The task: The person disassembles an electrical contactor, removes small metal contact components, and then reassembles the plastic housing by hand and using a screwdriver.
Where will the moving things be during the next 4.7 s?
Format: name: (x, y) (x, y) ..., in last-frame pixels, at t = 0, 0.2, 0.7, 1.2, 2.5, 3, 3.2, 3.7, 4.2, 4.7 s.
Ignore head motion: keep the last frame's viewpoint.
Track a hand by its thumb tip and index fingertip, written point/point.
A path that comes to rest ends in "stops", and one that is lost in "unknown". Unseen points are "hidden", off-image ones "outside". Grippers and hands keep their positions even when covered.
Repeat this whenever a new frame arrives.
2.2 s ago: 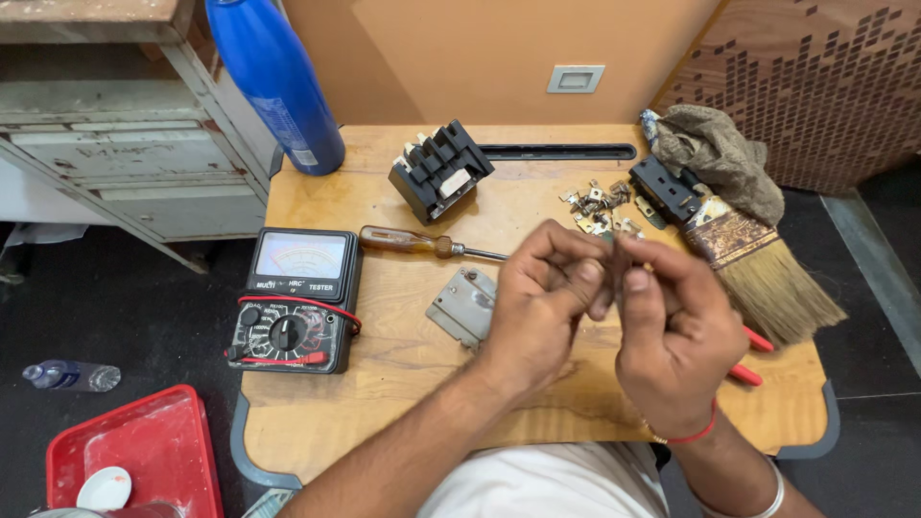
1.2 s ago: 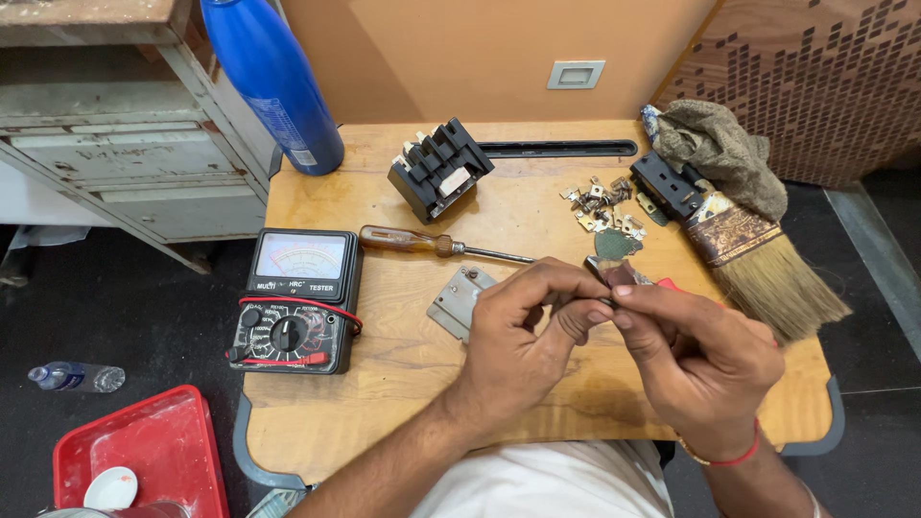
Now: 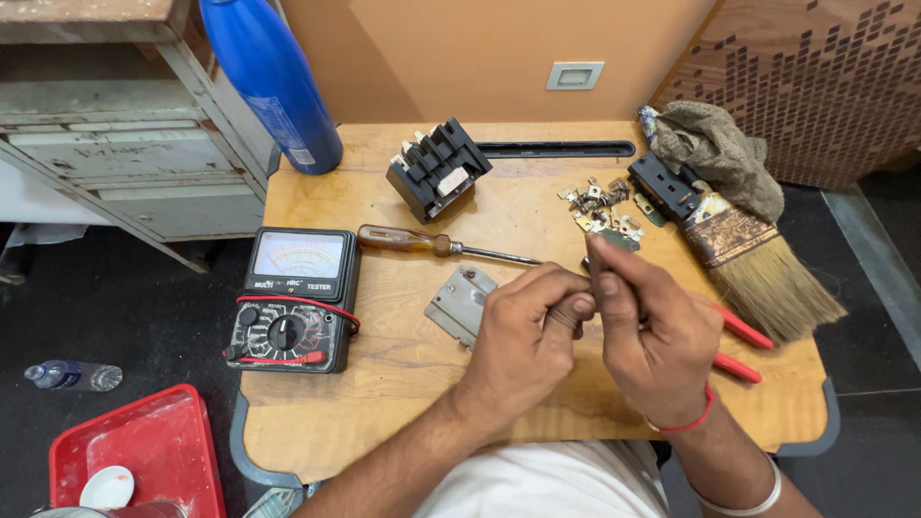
grey metal base plate: (460, 302) (460, 302) (460, 302) (460, 302) (460, 302) (460, 302) (471, 322) (474, 302) (454, 288) (495, 297)
folded brown sandpaper: (594, 259) (590, 270) (586, 274) (586, 249) (554, 308) (547, 303) (544, 301) (544, 297) hidden hidden
small dark screw: hidden hidden hidden (607, 304) (557, 308) (547, 307) hidden hidden hidden hidden
left hand: (590, 294)/(591, 294) (590, 297)/(592, 298) (585, 288)/(587, 299) (594, 305)/(596, 301) (544, 316)/(545, 298) (526, 307)/(524, 275) (478, 281)/(468, 253) (507, 338)/(445, 280) (492, 327)/(425, 242) (520, 345)/(476, 244)
right hand: (605, 273)/(606, 242) (603, 276)/(602, 251) (603, 286)/(602, 258) (608, 245)/(593, 227) (568, 317)/(568, 293) (556, 316)/(554, 299) (575, 304)/(564, 293) (565, 315)/(557, 299) (549, 323)/(528, 308) (546, 318)/(530, 287)

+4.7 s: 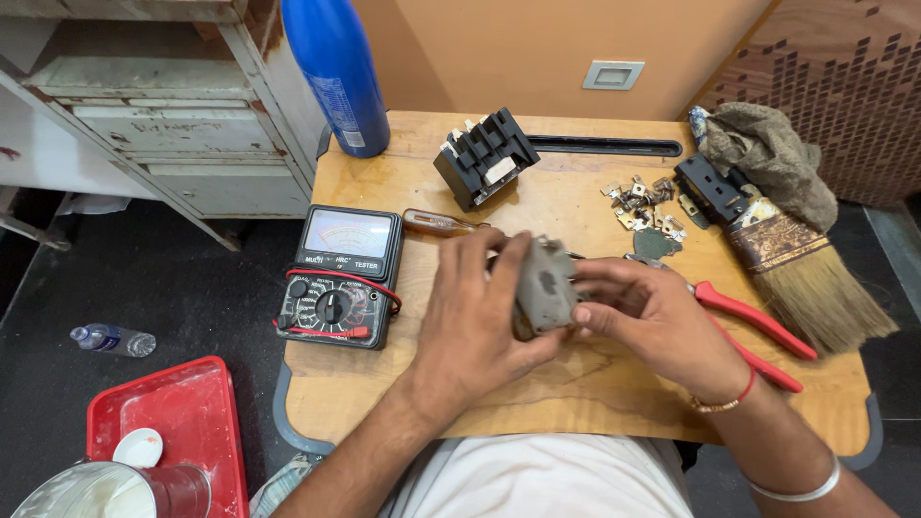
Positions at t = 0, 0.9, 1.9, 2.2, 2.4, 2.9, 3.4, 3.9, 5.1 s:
black contactor housing: (486, 157) (493, 146) (545, 259) (540, 275) (534, 288) (555, 271) (578, 283) (580, 288) (585, 296)
grey metal base plate: (545, 285) (621, 240) (636, 247) (611, 253) (592, 267) (588, 285) (594, 292) (592, 295) (596, 301)
left hand: (558, 337)/(522, 233) (484, 190)/(456, 109) (545, 217)/(554, 228) (503, 215)/(580, 234) (552, 248)/(556, 242) (580, 288)/(552, 250) (578, 283)/(559, 258) (579, 284)/(559, 265) (582, 294)/(568, 263)
right hand: (584, 313)/(568, 281) (653, 255)/(651, 234) (638, 272)/(638, 269) (633, 291)/(617, 274) (627, 308)/(600, 286) (659, 274)/(643, 214) (639, 257)/(604, 235) (686, 260)/(602, 243) (674, 276)/(614, 247)

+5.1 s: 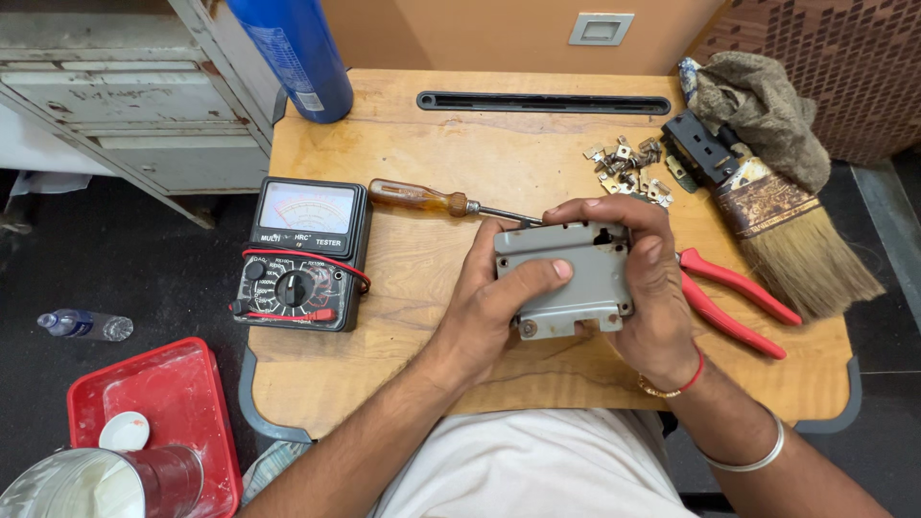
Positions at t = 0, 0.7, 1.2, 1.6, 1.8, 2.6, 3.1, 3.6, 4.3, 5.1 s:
black contactor housing: (558, 270) (558, 259) (561, 257) (560, 254) (557, 257) (559, 270) (562, 275) (574, 307) (574, 290) (574, 285)
grey metal base plate: (563, 279) (569, 281) (574, 280) (570, 279) (572, 279) (666, 243) (658, 280) (600, 277) (579, 271) (581, 272)
left hand: (555, 269)/(543, 235) (565, 274)/(543, 237) (573, 274)/(546, 237) (570, 273)/(544, 237) (570, 274)/(546, 236) (491, 215)/(569, 238) (505, 215)/(581, 248) (515, 228)/(572, 237) (505, 212)/(575, 234) (536, 229)/(555, 246)
right hand: (653, 246)/(590, 217) (645, 243)/(599, 229) (652, 238)/(610, 224) (665, 224)/(636, 206) (656, 224)/(622, 220) (729, 189)/(696, 196) (627, 228)/(634, 202) (538, 310)/(499, 208) (613, 337)/(600, 204) (612, 335)/(590, 212)

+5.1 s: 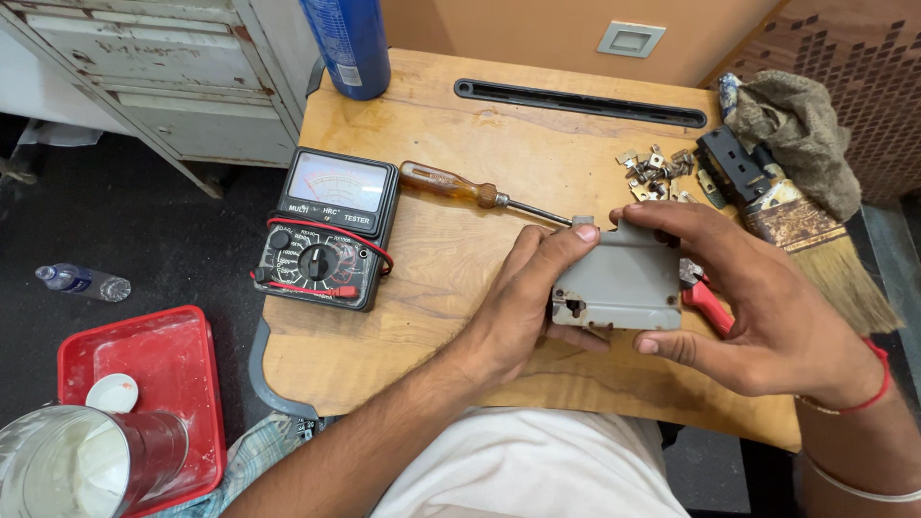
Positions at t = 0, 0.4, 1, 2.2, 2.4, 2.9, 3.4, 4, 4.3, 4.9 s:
black contactor housing: (607, 291) (607, 292) (606, 277) (517, 231) (511, 236) (510, 230) (512, 228) stops
grey metal base plate: (617, 278) (617, 280) (618, 282) (528, 228) (521, 234) (526, 249) (533, 257) (545, 264) stops
small dark screw: hidden hidden hidden (561, 288) (575, 271) (615, 221) (583, 218) (585, 223) (590, 226) (594, 225)
left hand: (578, 230)/(587, 250) (579, 229)/(586, 249) (593, 240)/(584, 245) (507, 206)/(507, 197) (504, 209)/(504, 201) (509, 232)/(505, 211) (524, 240)/(503, 213) (542, 250)/(506, 218) stops
right hand: (644, 344)/(635, 217) (645, 347)/(635, 219) (643, 349)/(637, 216) (618, 300)/(615, 282) (572, 305)/(571, 287) (629, 227)/(632, 213) (596, 226)/(602, 210) (596, 238)/(606, 217) (590, 243)/(616, 229) (605, 241)/(615, 231)

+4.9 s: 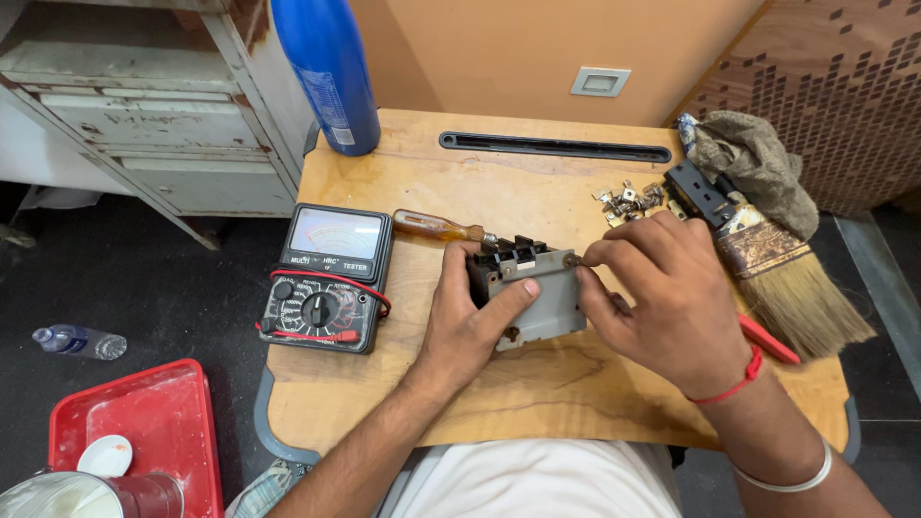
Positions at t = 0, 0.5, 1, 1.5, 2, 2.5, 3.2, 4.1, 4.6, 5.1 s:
black contactor housing: (507, 268) (507, 266) (505, 270) (480, 260) (467, 245) (473, 235) (473, 206) (479, 208) (488, 213) (488, 212)
grey metal base plate: (537, 299) (539, 300) (539, 303) (516, 285) (504, 272) (522, 255) (517, 220) (522, 222) (529, 229) (530, 228)
amber-handled screwdriver: (450, 229) (450, 229) (450, 229) (450, 229) (435, 219) (743, 110) (749, 215) (723, 229) (754, 186) (732, 168)
small dark screw: (573, 260) (576, 262) (577, 262) (539, 239) (527, 223) (540, 208) (532, 179) (537, 181) (549, 193) (549, 194)
left hand: (532, 287)/(495, 258) (532, 287)/(495, 260) (534, 289)/(495, 257) (496, 274)/(468, 249) (488, 257)/(457, 234) (508, 243)/(453, 218) (507, 222)/(437, 188) (514, 227)/(447, 199) (520, 235)/(455, 202) (520, 232)/(454, 199)
right hand: (584, 273)/(593, 264) (588, 281)/(600, 259) (586, 273)/(596, 260) (654, 215)/(671, 232) (519, 267)/(481, 215) (705, 171)/(694, 122) (647, 216)/(678, 192) (631, 210)/(660, 203) (636, 183)/(677, 155) (607, 178)/(620, 174)

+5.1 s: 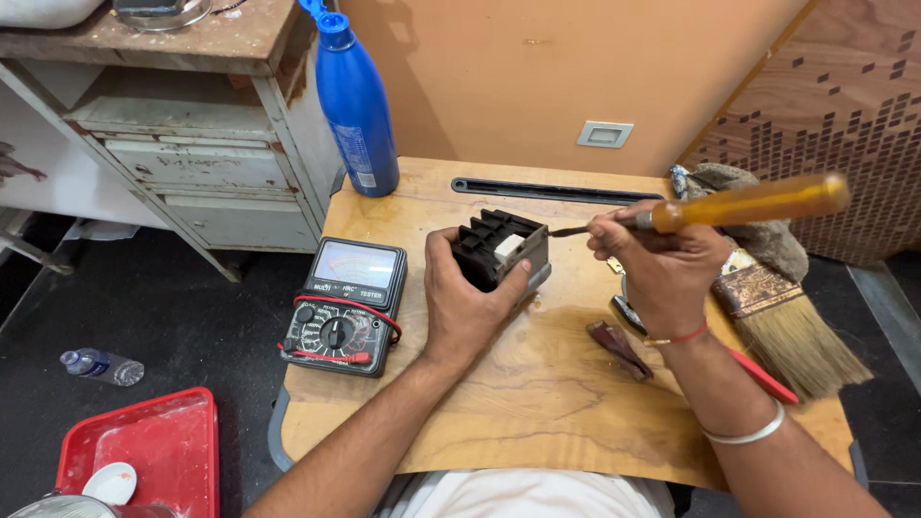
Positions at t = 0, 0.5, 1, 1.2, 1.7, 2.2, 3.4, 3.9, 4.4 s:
amber-handled screwdriver: (686, 213) (672, 263) (675, 249) (675, 250) (667, 264) (671, 241) (709, 263) (664, 262) (665, 261)
small dark screw: (548, 233) (535, 222) (535, 223) (535, 224) (538, 225) (541, 227) (533, 222) stops
left hand: (522, 266)/(464, 235) (511, 257)/(457, 234) stops
right hand: (601, 220)/(612, 217) (601, 240)/(619, 230) (601, 240)/(616, 228) (599, 241)/(614, 229) (579, 252)/(594, 240) (569, 231)/(584, 229) (601, 243)/(619, 225) (573, 243)/(585, 232) (571, 243)/(583, 230)

